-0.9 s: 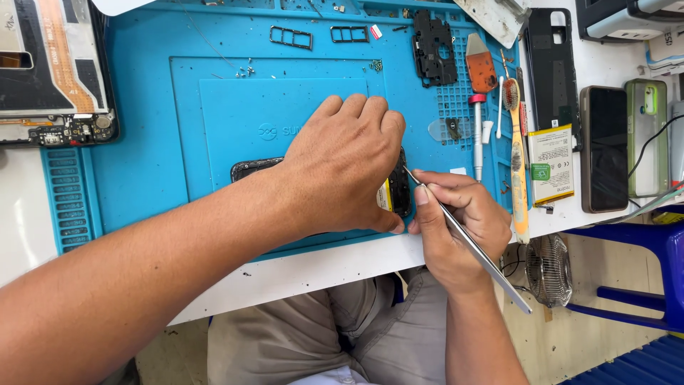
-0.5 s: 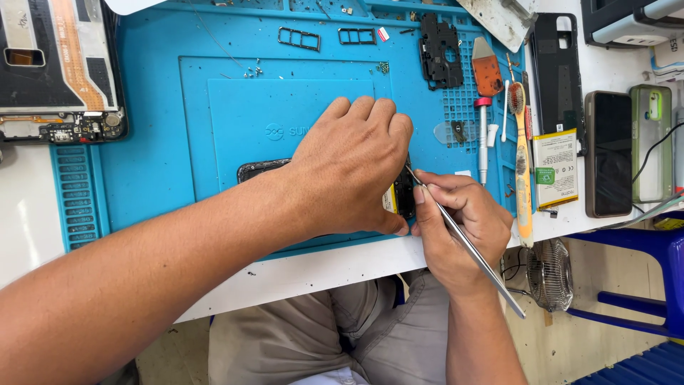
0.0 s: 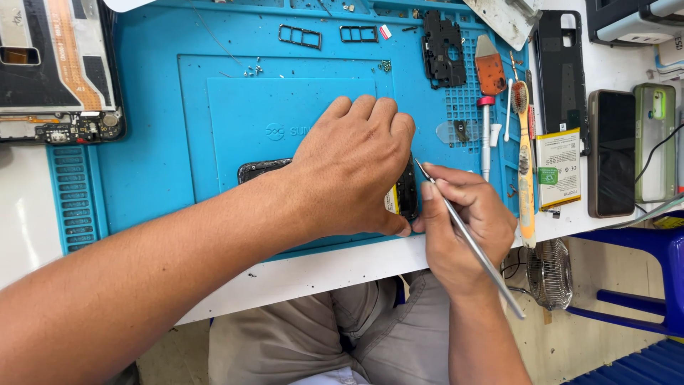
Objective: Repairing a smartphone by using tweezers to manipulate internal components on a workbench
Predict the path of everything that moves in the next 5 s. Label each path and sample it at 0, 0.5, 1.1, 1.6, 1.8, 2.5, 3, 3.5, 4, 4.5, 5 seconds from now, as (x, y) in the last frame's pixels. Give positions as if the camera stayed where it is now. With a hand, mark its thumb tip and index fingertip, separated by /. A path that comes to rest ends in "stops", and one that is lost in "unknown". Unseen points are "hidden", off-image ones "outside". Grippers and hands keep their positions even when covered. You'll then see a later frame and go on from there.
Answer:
long metal tweezers: (470, 238) (470, 246) (460, 246) (469, 251) (474, 254) (458, 248) (473, 242) (468, 248) (473, 238) (475, 251) (466, 246)
right hand: (430, 187)/(439, 196) (427, 191)/(436, 205) (422, 183)/(430, 199) (430, 194)/(437, 205) (436, 198)/(445, 209) (421, 187)/(429, 203) (432, 190)/(440, 198) (424, 193)/(434, 205) (429, 185)/(438, 195) (431, 194)/(440, 207) (422, 186)/(430, 198)

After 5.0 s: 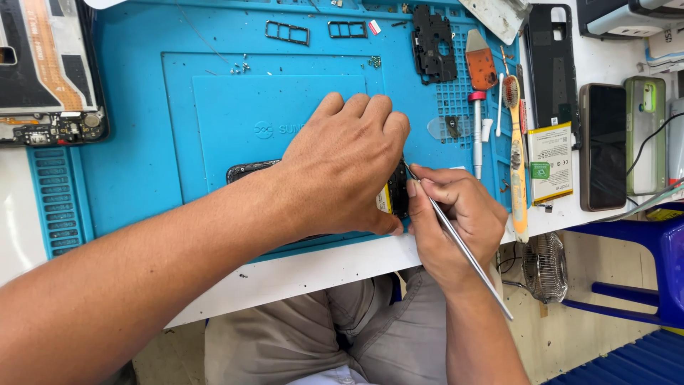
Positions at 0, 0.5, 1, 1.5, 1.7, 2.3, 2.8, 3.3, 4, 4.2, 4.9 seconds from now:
long metal tweezers: (458, 242) (476, 234) (474, 242) (461, 237) (455, 241) (467, 243) (471, 235) (473, 242) (457, 240) (453, 240) (471, 238)
left hand: (397, 227)/(383, 149) (397, 231)/(381, 150) (399, 231)/(381, 148) (398, 230)/(382, 149) (397, 227)/(382, 149) (397, 229)/(380, 151) (396, 233)/(379, 151) (398, 231)/(381, 150) (392, 230)/(383, 152) (389, 229)/(376, 153) (406, 176)/(408, 142)
right hand: (414, 182)/(422, 194) (427, 183)/(437, 193) (424, 189)/(433, 199) (412, 183)/(422, 190) (410, 181)/(420, 191) (418, 185)/(427, 193) (421, 181)/(431, 189) (420, 188)/(430, 198) (415, 180)/(421, 189) (421, 180)/(429, 187) (443, 185)/(441, 177)

